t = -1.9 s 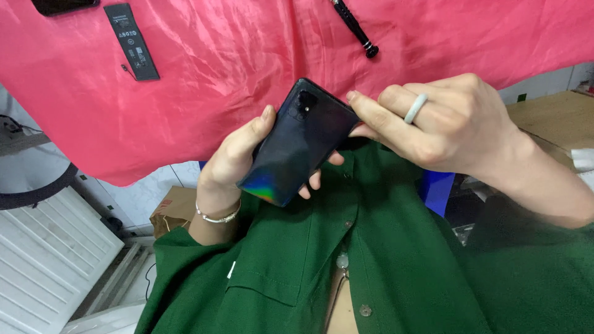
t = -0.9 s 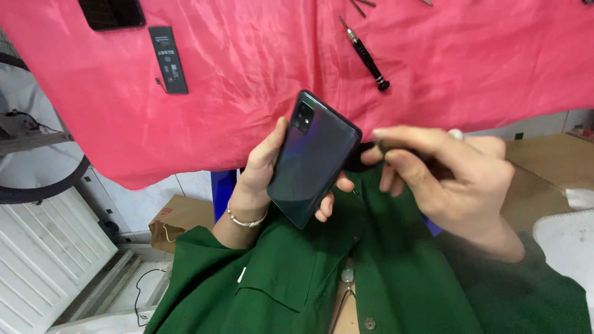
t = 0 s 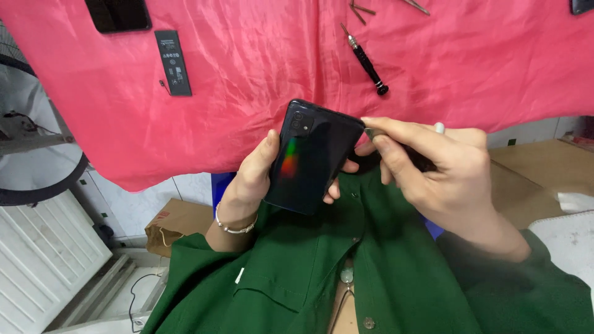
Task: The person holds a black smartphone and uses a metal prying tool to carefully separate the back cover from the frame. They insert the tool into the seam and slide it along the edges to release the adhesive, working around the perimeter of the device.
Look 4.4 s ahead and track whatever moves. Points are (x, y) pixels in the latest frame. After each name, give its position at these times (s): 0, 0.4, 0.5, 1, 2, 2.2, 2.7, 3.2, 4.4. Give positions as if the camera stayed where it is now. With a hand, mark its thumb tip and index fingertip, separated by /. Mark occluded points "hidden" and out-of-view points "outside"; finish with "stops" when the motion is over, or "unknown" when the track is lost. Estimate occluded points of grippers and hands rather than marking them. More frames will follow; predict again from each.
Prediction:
black iridescent smartphone: (314, 156) (301, 149) (297, 146) (279, 101) (273, 91) (269, 93) (254, 86) (254, 94) (231, 92)
metal prying tool with black handle: (401, 148) (396, 126) (397, 118) (367, 62) (337, 120) (332, 123) (341, 163) (346, 167) (348, 159)
left hand: (276, 133)/(348, 138) (259, 122)/(335, 152) (254, 116)/(331, 151) (224, 54)/(323, 71) (267, 94)/(301, 90) (263, 101)/(299, 101) (234, 69)/(281, 71) (231, 83)/(277, 72) (208, 94)/(266, 83)
right hand: (379, 137)/(368, 120) (368, 122)/(352, 103) (367, 114)/(350, 99) (339, 59)/(323, 69) (332, 112)/(321, 111) (326, 124)/(320, 119) (326, 165)/(323, 156) (328, 168)/(322, 161) (332, 158)/(327, 155)

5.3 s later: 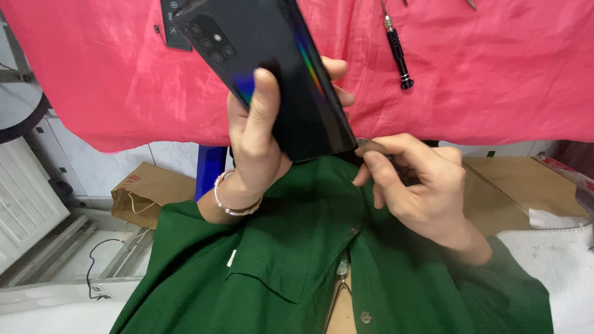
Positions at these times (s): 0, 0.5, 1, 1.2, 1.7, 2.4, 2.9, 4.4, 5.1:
black iridescent smartphone: (283, 67) (273, 78) (276, 82) (277, 83) (272, 83) (255, 91) (254, 85) (252, 92) (269, 90)
metal prying tool with black handle: (388, 160) (364, 180) (352, 195) (354, 194) (357, 195) (355, 196) (344, 157) (346, 173) (331, 178)
left hand: (263, 73)/(319, 66) (231, 76)/(308, 41) (206, 74)/(304, 38) (207, 74)/(304, 41) (202, 98)/(301, 45) (207, 146)/(304, 60) (210, 120)/(276, 39) (261, 147)/(261, 55) (275, 101)/(249, 31)
right hand: (370, 153)/(363, 150) (350, 167)/(337, 161) (337, 168)/(325, 162) (339, 168)/(324, 162) (340, 171)/(324, 164) (334, 169)/(318, 164) (346, 156)/(334, 142) (351, 166)/(347, 154) (331, 173)/(332, 160)

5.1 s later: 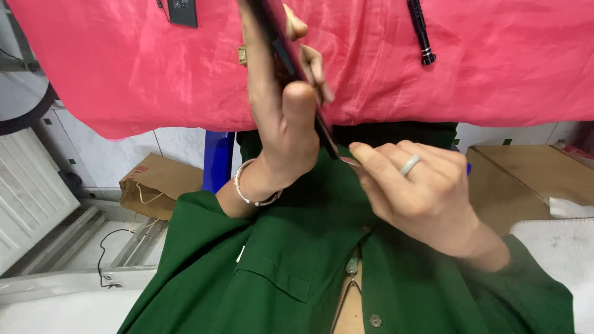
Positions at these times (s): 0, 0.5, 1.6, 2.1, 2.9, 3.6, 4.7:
black iridescent smartphone: (288, 63) (276, 58) (235, 113) (232, 81) (219, 122) (234, 78) (293, 71)
metal prying tool with black handle: (353, 162) (342, 158) (342, 171) (340, 169) (338, 171) (341, 171) (337, 175)
left hand: (297, 73)/outside (282, 66)/(271, 6) (277, 203)/(264, 66) (215, 157)/(261, 47) (222, 210)/(193, 52) (194, 127)/(263, 33) (274, 110)/(325, 43)
right hand: (353, 157)/(354, 143) (343, 156)/(342, 137) (330, 178)/(339, 124) (322, 182)/(337, 121) (324, 181)/(337, 130) (328, 184)/(333, 140) (331, 181)/(334, 153)

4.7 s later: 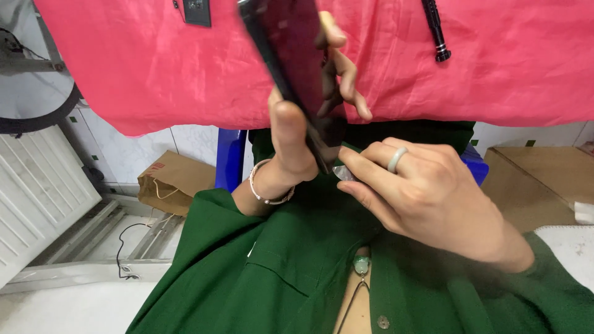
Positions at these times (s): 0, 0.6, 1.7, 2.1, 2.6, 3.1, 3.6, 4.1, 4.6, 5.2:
black iridescent smartphone: (302, 70) (324, 65) (294, 75) (335, 68) (305, 62) (375, 116) (390, 127) (385, 134) (389, 136) (380, 141)
metal prying tool with black handle: (345, 173) (359, 155) (352, 170) (356, 169) (362, 167) (520, 113) (458, 121) (464, 123) (462, 97) (452, 100)
left hand: (282, 108)/(333, 42) (308, 73)/(345, 39) (296, 104)/(319, 38) (361, 142)/(298, 31) (255, 69)/(349, 17) (325, 107)/(423, 107) (325, 150)/(402, 114) (339, 134)/(420, 131) (363, 131)/(421, 128) (365, 134)/(403, 136)
right hand: (339, 180)/(343, 152) (354, 167)/(356, 127) (355, 178)/(348, 151) (369, 163)/(377, 167) (347, 181)/(359, 134) (481, 112)/(481, 82) (496, 127)/(476, 98) (505, 119)/(482, 89) (503, 77)/(485, 74) (463, 85)/(462, 86)

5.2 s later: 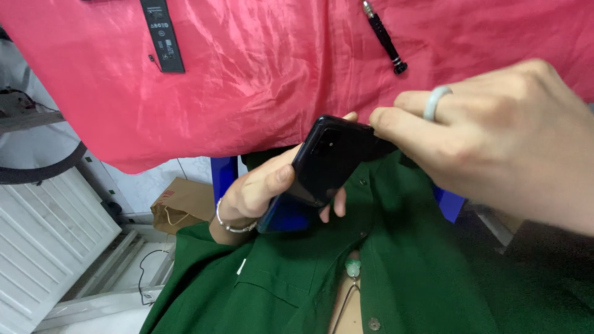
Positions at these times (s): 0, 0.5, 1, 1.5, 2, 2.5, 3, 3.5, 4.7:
black iridescent smartphone: (320, 172) (319, 171) (324, 176) (323, 182) (319, 190) (312, 189) (315, 193) (315, 196) (318, 198)
metal prying tool with black handle: (370, 131) (372, 130) (373, 133) (365, 132) (361, 140) hidden hidden hidden hidden
left hand: (293, 173)/(350, 159) (292, 170)/(347, 142) (301, 171)/(353, 173) (304, 176)/(358, 170) (307, 179)/(354, 185) (331, 168)/(340, 204) (334, 168)/(332, 217) (327, 154)/(357, 187) (323, 178)/(351, 196)
right hand: (384, 113)/(384, 114) (384, 138)/(375, 121) (379, 150)/(373, 133) (368, 146)/(366, 132) (369, 153)/(370, 143) (364, 158)/(386, 150) (350, 165)/(367, 163) (336, 173)/(341, 167) (343, 172)/(361, 170)

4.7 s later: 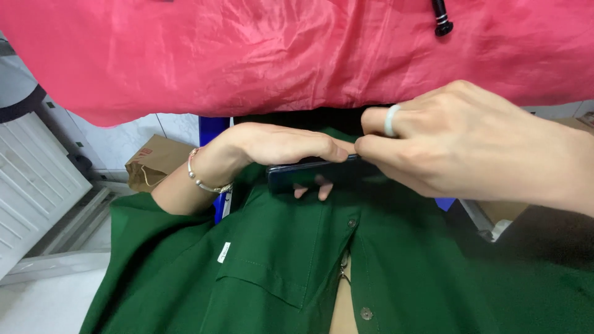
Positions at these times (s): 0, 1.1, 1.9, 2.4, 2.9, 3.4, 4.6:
black iridescent smartphone: (334, 173) (337, 181) (335, 177) (336, 182) (339, 178) (347, 173) (343, 169)
metal prying tool with black handle: hidden hidden hidden hidden (361, 163) (383, 149) (358, 155)
left hand: (346, 152)/(370, 174) (362, 157)/(374, 199) (358, 152)/(341, 184) (364, 154)/(363, 194) (365, 159)/(370, 190) (370, 146)/(392, 186) (369, 138)/(377, 170)
right hand: (374, 146)/(395, 146) (388, 163)/(382, 150) (391, 157)/(376, 149) (380, 149)/(367, 143) (372, 153)/(399, 150) (402, 150)/(384, 120) (378, 128)/(388, 134)

